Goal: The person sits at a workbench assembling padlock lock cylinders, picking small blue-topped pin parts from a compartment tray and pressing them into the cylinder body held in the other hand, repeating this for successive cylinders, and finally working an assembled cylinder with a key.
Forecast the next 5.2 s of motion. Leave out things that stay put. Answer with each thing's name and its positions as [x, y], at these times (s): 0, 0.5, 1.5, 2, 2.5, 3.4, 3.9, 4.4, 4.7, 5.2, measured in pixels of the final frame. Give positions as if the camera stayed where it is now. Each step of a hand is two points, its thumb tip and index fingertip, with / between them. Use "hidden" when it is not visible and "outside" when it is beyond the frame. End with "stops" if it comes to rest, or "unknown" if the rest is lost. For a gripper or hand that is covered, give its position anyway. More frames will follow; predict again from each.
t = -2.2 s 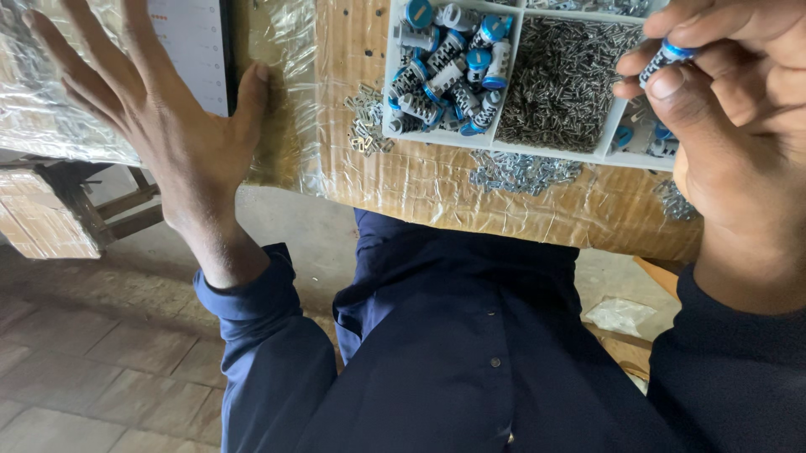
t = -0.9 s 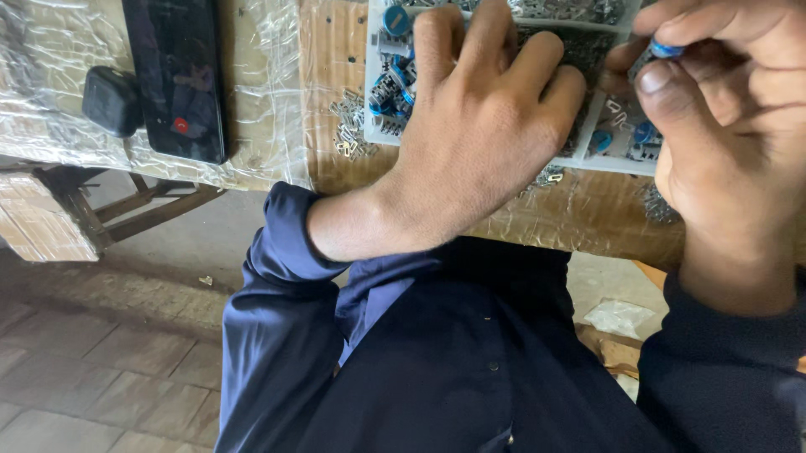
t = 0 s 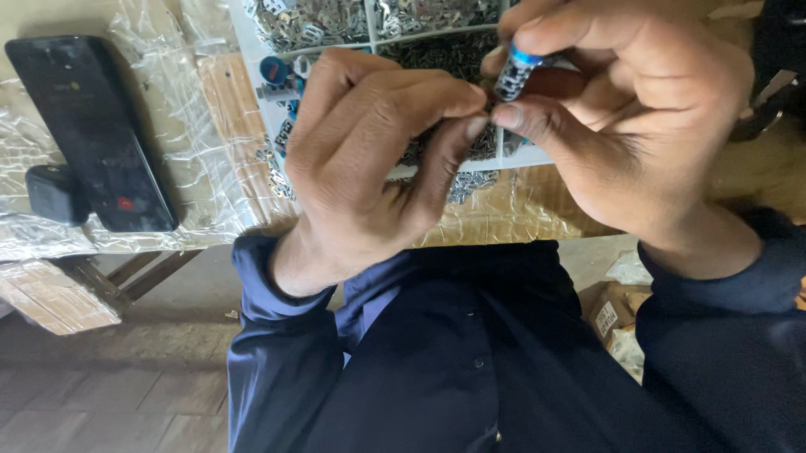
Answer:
blue-capped lock cylinder: [516, 72] [520, 58] [494, 107] [503, 69] [486, 105] [487, 112] [507, 59] [490, 102] [487, 107] [492, 124]
left hand: [471, 115]/[473, 89] [481, 106]/[465, 85] [483, 104]/[448, 114] [460, 94]/[449, 81] [452, 112]/[417, 101] [454, 132]/[410, 111] [455, 80]/[450, 72] [446, 117]/[405, 94] [445, 116]/[404, 99] [459, 129]/[422, 121]
right hand: [506, 95]/[530, 37] [506, 90]/[535, 32] [491, 113]/[510, 89] [507, 108]/[518, 54] [501, 121]/[508, 75] [483, 133]/[497, 89] [505, 103]/[547, 112] [488, 130]/[509, 76] [481, 132]/[508, 81] [481, 144]/[521, 99]

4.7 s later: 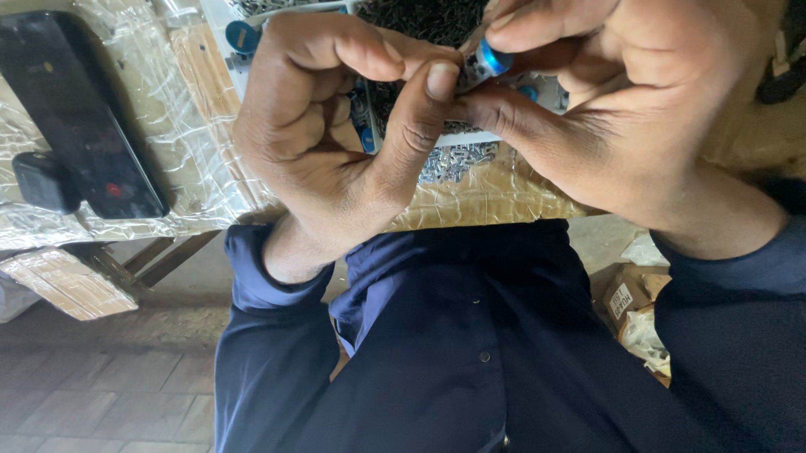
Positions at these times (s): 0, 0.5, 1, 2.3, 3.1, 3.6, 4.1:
blue-capped lock cylinder: [482, 65] [489, 86] [496, 92] [495, 40] [503, 16] [716, 246] [548, 272]
left hand: [432, 76]/[384, 56] [450, 92]/[406, 83] [455, 103]/[412, 75] [453, 81]/[418, 56] [444, 53]/[442, 29] [670, 199]/[703, 161] [712, 218]/outside
right hand: [477, 96]/[505, 32] [477, 110]/[521, 52] [490, 118]/[534, 62] [494, 81]/[512, 11] [502, 74]/[510, 11] [679, 257]/[731, 235] [540, 285]/[558, 264]

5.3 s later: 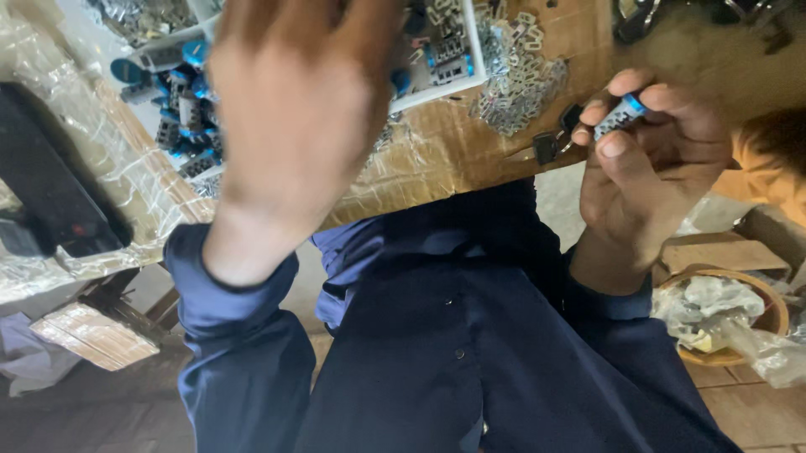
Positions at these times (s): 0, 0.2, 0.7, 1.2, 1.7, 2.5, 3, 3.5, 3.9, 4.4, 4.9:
blue-capped lock cylinder: [618, 117] [621, 123] [678, 146] [550, 233] [426, 256] [405, 244] [409, 249] [428, 240] [438, 246] [436, 237] [446, 275]
left hand: [346, 11]/outside [274, 78]/[290, 66] [459, 156]/[423, 80] [403, 218]/[408, 216] [303, 231]/[277, 210] [355, 254]/[345, 253] [390, 260]/[388, 254] [387, 225]/[369, 201] [341, 235]/[334, 235] [401, 253]/[399, 249] [443, 281]/[441, 260]
right hand: [610, 135]/[650, 103] [611, 137]/[648, 108] [655, 165]/[709, 132] [541, 261]/[567, 216] [425, 276]/[420, 245] [409, 269]/[402, 227] [415, 271]/[407, 241] [430, 270]/[423, 225] [443, 274]/[440, 222] [442, 263]/[439, 220] [455, 292]/[450, 261]

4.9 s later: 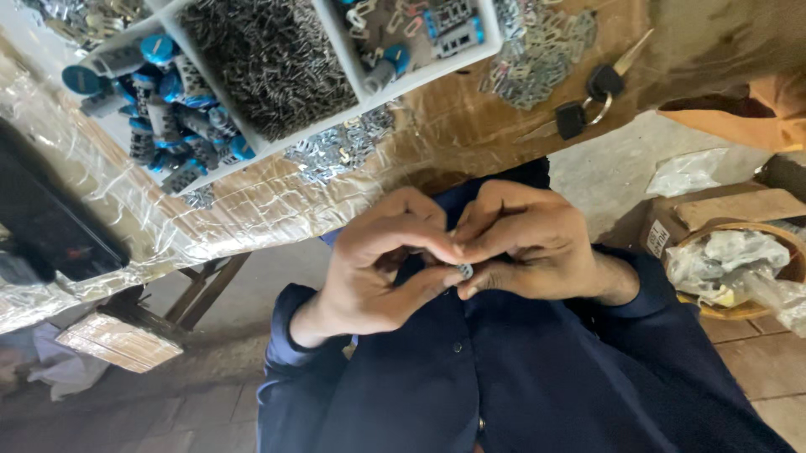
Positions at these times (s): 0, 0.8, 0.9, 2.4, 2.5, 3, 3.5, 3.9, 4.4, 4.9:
blue-capped lock cylinder: [463, 267] [543, 222] [544, 235] [537, 212] [539, 215] [487, 220] [469, 256] [540, 231] [461, 237] [419, 275]
left hand: [461, 275]/[459, 255] [467, 173]/[455, 124] [467, 173]/[465, 140] [477, 195]/[473, 171] [487, 180]/[480, 138] [435, 241]/[434, 236] [466, 259]/[461, 225] [473, 172]/[470, 148] [447, 254]/[434, 253] [415, 291]/[395, 254]
right hand: [475, 284]/[467, 252] [538, 247]/[553, 207] [538, 259]/[549, 219] [530, 240]/[544, 197] [533, 243]/[550, 196] [490, 248]/[496, 200] [482, 280]/[477, 243] [531, 254]/[543, 209] [468, 257]/[461, 214] [436, 301]/[416, 262]

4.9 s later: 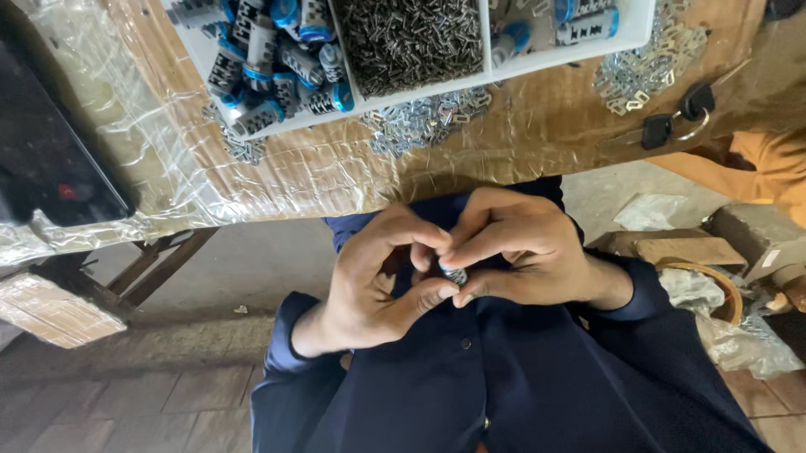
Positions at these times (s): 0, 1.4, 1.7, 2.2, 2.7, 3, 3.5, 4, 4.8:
blue-capped lock cylinder: [453, 271] [537, 228] [505, 227] [484, 232] [513, 242] [524, 241] [719, 203] [471, 233] [486, 253]
pair of black-headed keys on a ring: [678, 118] [678, 118] [678, 118] [678, 118] [678, 118] [678, 118] [693, 110] [424, 256] [446, 290]
left hand: [457, 285]/[446, 244] [420, 169]/[414, 137] [405, 211]/[406, 197] [485, 249]/[473, 241] [512, 265]/[508, 243] [525, 277]/[532, 253] [636, 170]/[664, 127] [473, 252]/[454, 238] [460, 299]/[464, 286]
right hand: [465, 298]/[454, 257] [522, 252]/[546, 208] [498, 253]/[509, 203] [483, 259]/[485, 210] [517, 274]/[517, 225] [531, 279]/[529, 223] [726, 222]/[726, 184] [495, 235]/[482, 212] [490, 258]/[497, 229]

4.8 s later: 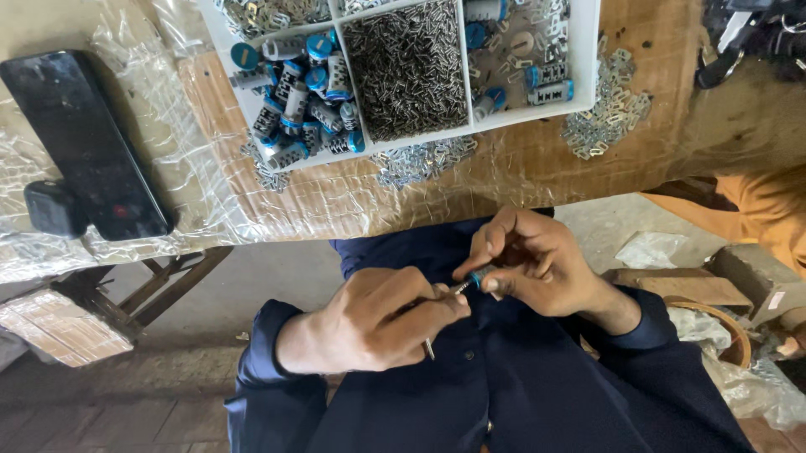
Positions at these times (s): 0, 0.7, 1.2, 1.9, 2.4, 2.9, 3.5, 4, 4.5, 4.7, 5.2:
blue-capped lock cylinder: [548, 74] [537, 71] [435, 22] [464, 31] [454, 60] [448, 82] [447, 79] [443, 77] [443, 84] [440, 86] [446, 80]
left hand: [454, 318]/[457, 305] [414, 64]/[397, 58] [420, 56]/[412, 36] [430, 74]/[422, 49] [430, 83]/[412, 67] [416, 90]/[385, 68] [417, 92]/[388, 71] [429, 91]/[396, 87] [416, 92]/[374, 78] [419, 103]/[375, 92] [410, 92]/[377, 82]
right hand: [484, 284]/[489, 257] [542, 67]/[534, 48] [466, 16]/[444, 20] [463, 58]/outside [452, 76]/[466, 15] [447, 102]/[461, 51] [451, 108]/[459, 53] [439, 100]/[442, 60] [448, 103]/[452, 53] [441, 107]/[443, 60] [447, 106]/[457, 46]

